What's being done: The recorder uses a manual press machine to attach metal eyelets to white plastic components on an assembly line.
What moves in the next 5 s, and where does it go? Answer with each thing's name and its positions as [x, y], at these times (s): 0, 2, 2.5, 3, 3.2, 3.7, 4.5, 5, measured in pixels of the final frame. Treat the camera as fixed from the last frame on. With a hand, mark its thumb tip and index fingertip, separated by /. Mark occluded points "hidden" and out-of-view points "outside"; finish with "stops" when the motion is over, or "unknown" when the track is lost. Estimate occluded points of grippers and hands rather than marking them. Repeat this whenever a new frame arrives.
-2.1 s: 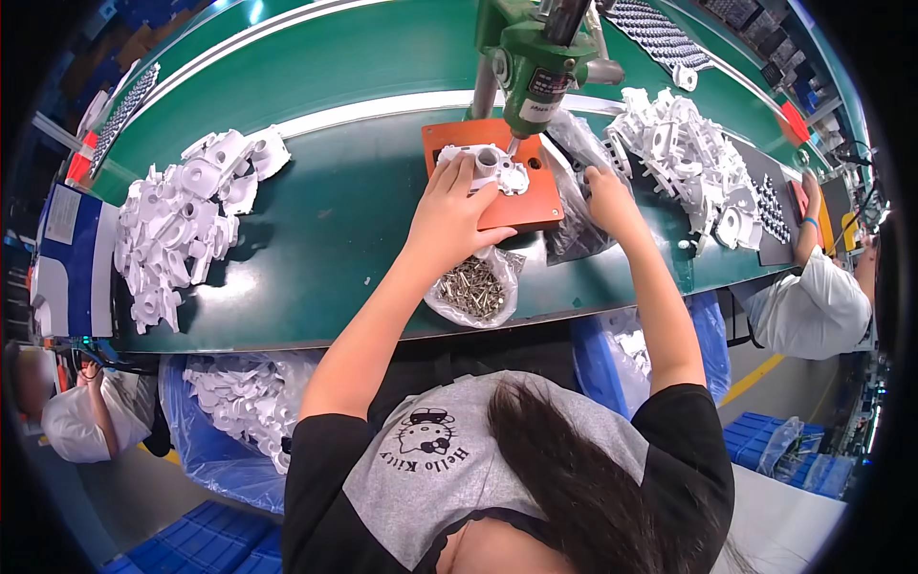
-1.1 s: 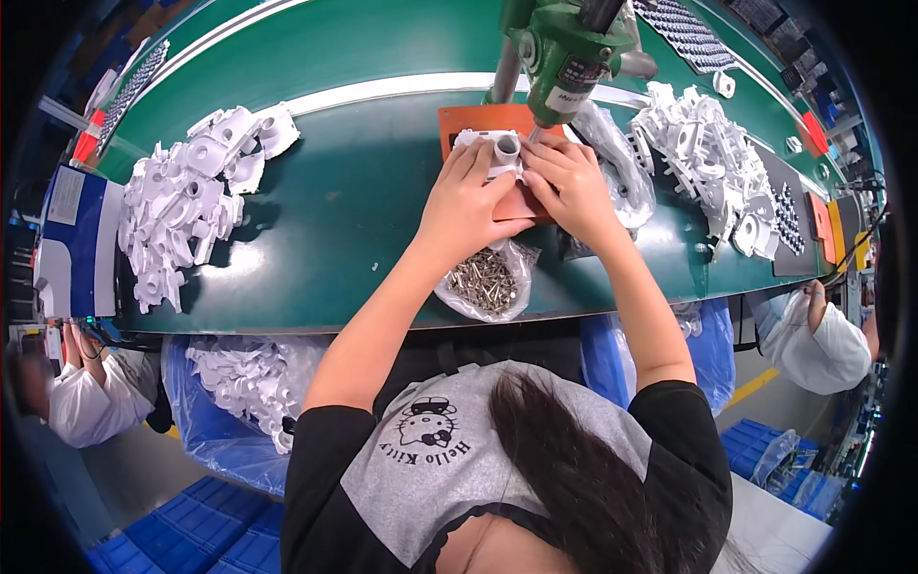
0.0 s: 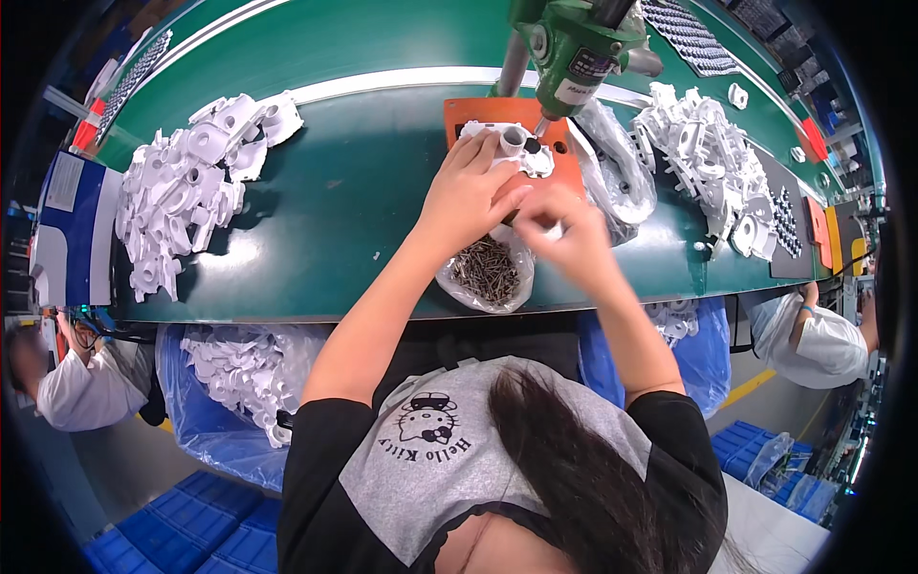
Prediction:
white plastic assembly: [511, 148] [512, 147] [526, 147] [477, 119] [449, 70] [480, 13] stops
white plastic housing with round socket: [280, 118] [280, 118] [280, 118] [280, 118] [280, 118] [286, 118] [484, 185] [510, 244]
white plastic plate with pegs: hidden hidden hidden hidden hidden [663, 134] [554, 202] [520, 231]
metal press lever with red grip: hidden hidden [704, 171] [626, 3] [627, 4] [630, 8] [637, 19] [637, 19]
left hand: [524, 192]/[512, 165] [516, 189]/[513, 166] [499, 173]/[486, 127] [479, 116]/[455, 99] [442, 59]/[425, 60] [282, 110]/[281, 108] [450, 197]/[475, 213] [524, 263]/[495, 242]

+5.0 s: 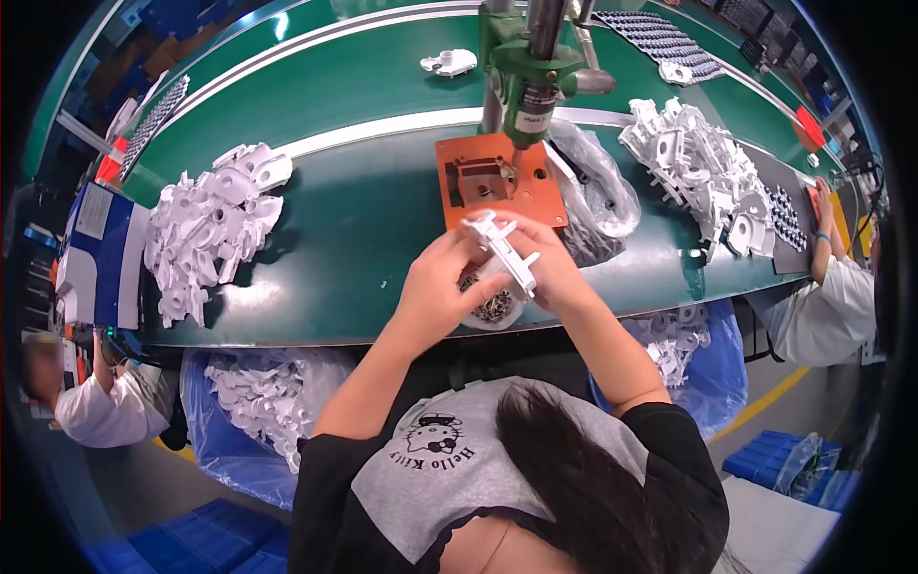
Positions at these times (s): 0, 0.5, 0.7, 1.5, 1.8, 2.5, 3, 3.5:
white plastic housing with round socket: [488, 261] [543, 268] [533, 249] [503, 176] [496, 176] [482, 178] stops
white plastic plate with pegs: [503, 253] [557, 285] [548, 258] [526, 184] [508, 184] [487, 191] stops
small black plastic cap: hidden hidden hidden [578, 161] [519, 174] stops
left hand: [506, 279]/[484, 265] [505, 315]/[526, 265] [490, 278]/[504, 245] [492, 206]/[487, 191] [506, 222]/[491, 195] [510, 220]/[498, 187] stops
right hand: [498, 224]/[472, 217] [517, 247]/[484, 247] [504, 283]/[480, 289] [575, 163]/[575, 159] [518, 164]/[518, 167] [523, 172]/[533, 148] [489, 299]/[489, 291] [492, 285]/[492, 280]

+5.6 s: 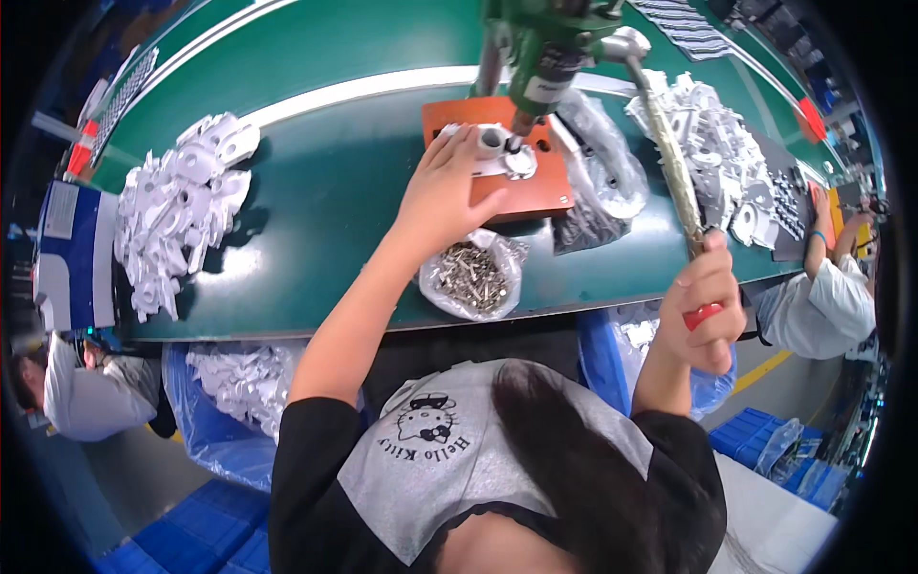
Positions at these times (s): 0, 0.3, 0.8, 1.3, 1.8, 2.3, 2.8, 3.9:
white plastic housing with round socket: [495, 151] [508, 154] [408, 46] [736, 100] stops
white plastic plate with pegs: [514, 164] [526, 164] [415, 51] [736, 101] stops
white plastic housing with round socket: hidden hidden [239, 139] [218, 133] [236, 142] [280, 154] [388, 213] [493, 156]
white plastic plate with pegs: hidden hidden [723, 232] [729, 231] [723, 242] [616, 225] [487, 239] [504, 161]
metal press lever with red grip: [674, 165] [614, 10] stops
left hand: [495, 190]/[481, 153] [475, 156]/[469, 118] [402, 59]/[388, 40] [245, 146]/[242, 132] [244, 141]/[219, 142] [262, 148]/[256, 144] [379, 194]/[378, 189] [470, 179]/[467, 166]
right hand: [724, 356]/[694, 334] outside [711, 226]/[724, 220] [724, 240]/[734, 242] [729, 246]/[731, 227] [622, 230]/[624, 198] [512, 233]/[496, 193] [583, 150]/[586, 142]

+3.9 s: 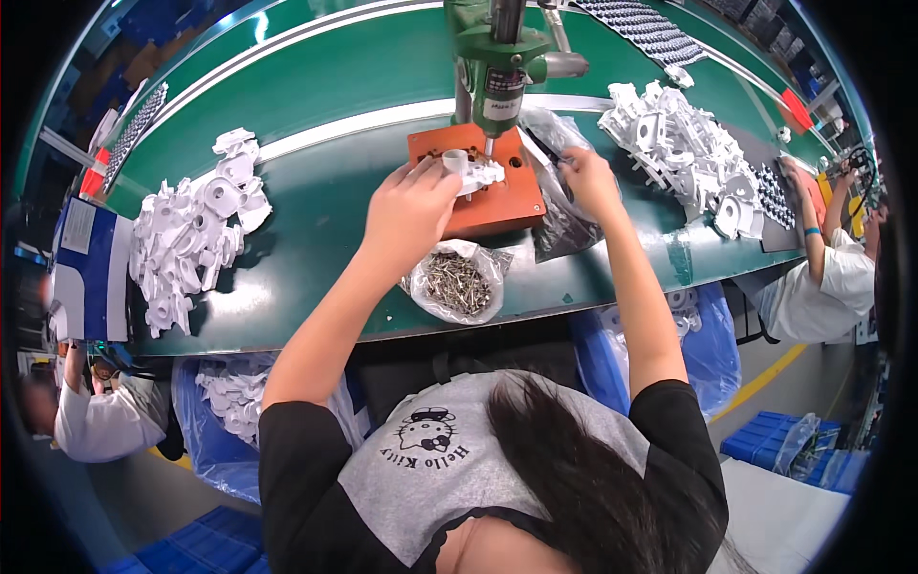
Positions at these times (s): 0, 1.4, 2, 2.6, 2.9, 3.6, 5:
metal press lever with red grip: [556, 26] hidden hidden hidden hidden hidden [616, 158]
left hand: [452, 197]/[448, 185] [484, 214]/[469, 185] [464, 202]/[461, 172] [463, 201]/[459, 175] [463, 201]/[470, 178] [465, 201]/[476, 180] [460, 204]/[463, 175]
right hand: [561, 167]/[564, 158] [494, 181]/[493, 165] [451, 270]/[451, 260] [452, 265]/[455, 259] [508, 168]/[512, 169] [500, 157]/[498, 153] [677, 324]/[663, 317]

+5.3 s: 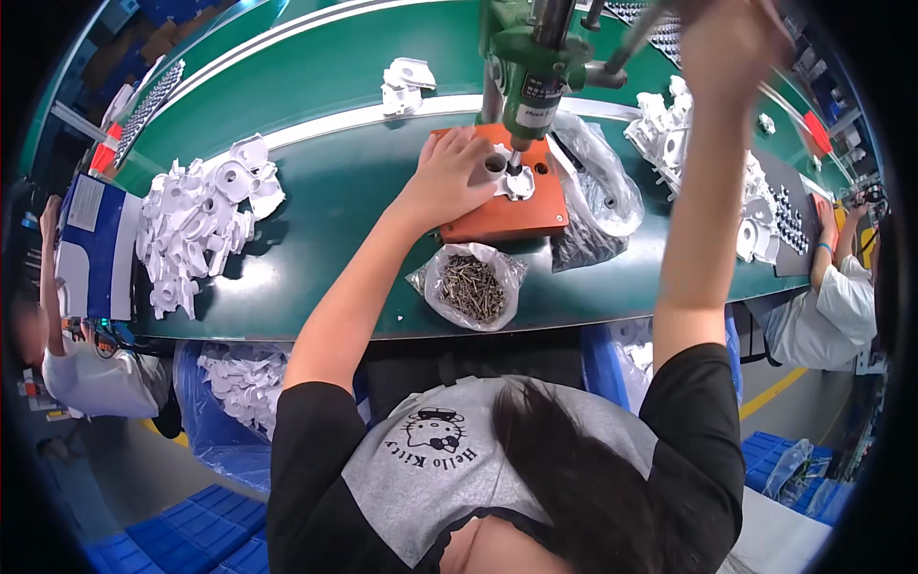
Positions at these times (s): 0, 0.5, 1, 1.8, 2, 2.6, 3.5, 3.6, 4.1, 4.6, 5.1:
white plastic housing with round socket: [499, 172] [376, 60] [450, 63] stops
white plastic plate with pegs: [515, 184] [378, 67] [449, 67] stops
white plastic housing with round socket: [410, 73] [410, 73] [385, 101] [339, 160] [413, 205] [494, 229] [495, 165] [495, 165] stops
white plastic plate with pegs: hidden hidden hidden [699, 138] [678, 139] [521, 240] [511, 175] [513, 175] [513, 183] stops
metal press lever with red grip: [641, 32] [594, 26] [594, 26] [594, 26] [594, 26] [594, 26] [594, 26] [594, 26] [594, 26] hidden hidden
small black plastic cap: hidden hidden hidden hidden hidden hidden hidden hidden [546, 163] [518, 168] [520, 165]
left hand: [491, 189]/[484, 148] [347, 93]/[330, 83] [440, 79]/[444, 76] [301, 151]/[332, 140] [369, 178]/[407, 178] [455, 224]/[495, 219] [484, 189]/[483, 177] [483, 190]/[478, 179] [499, 214]/[485, 191] [504, 216]/[487, 188] [506, 214]/[491, 180]
right hand: outside [695, 127]/[685, 118] [655, 155]/[681, 130] [682, 138]/[701, 136] [664, 155]/[679, 127] [497, 284]/[521, 196] [606, 201]/[607, 197] [606, 199]/[609, 195] [554, 163]/[555, 158] [522, 165]/[524, 163] [520, 159]/[522, 153]

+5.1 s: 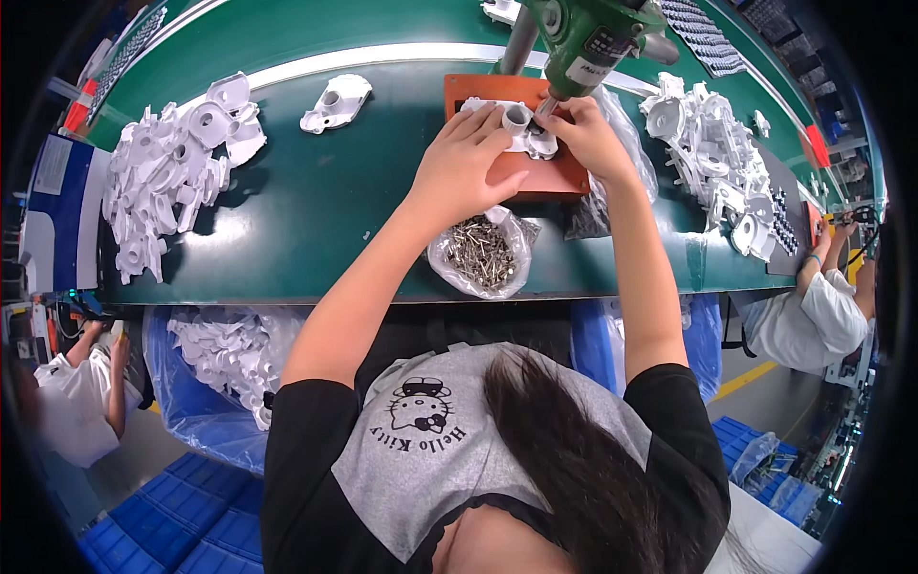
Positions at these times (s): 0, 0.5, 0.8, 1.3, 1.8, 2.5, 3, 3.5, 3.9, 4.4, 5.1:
white plastic housing with round socket: [515, 126] [516, 126] [516, 126] [517, 127] [516, 127] [516, 127] [515, 126] [515, 128] [520, 125] [433, 30] [440, 2]
white plastic plate with pegs: [536, 142] [537, 140] [536, 140] [537, 141] [538, 142] [537, 142] [537, 143] [536, 144] [539, 141] [437, 40] [440, 6]
white plastic housing with round socket: [337, 103] [337, 103] [337, 103] [337, 103] [337, 103] [337, 103] [337, 103] [337, 103] [337, 103] [337, 103] [385, 103]
white plastic plate with pegs: hidden hidden hidden hidden hidden [664, 117] [664, 117] [664, 117] [664, 117] [672, 93] [662, 114]
metal press lever with red grip: hidden hidden hidden hidden hidden hidden outside [699, 163] [738, 67] [638, 9] [638, 9]
right hand: [537, 117]/[538, 111] [516, 252]/[518, 241] [505, 276]/[505, 268] [505, 271]/[505, 268] [550, 198]/[546, 195] [543, 123]/[546, 108] outside [760, 351]/[725, 343] [835, 137]/[810, 112] [657, 77]/[675, 68] [675, 135]/[679, 122]

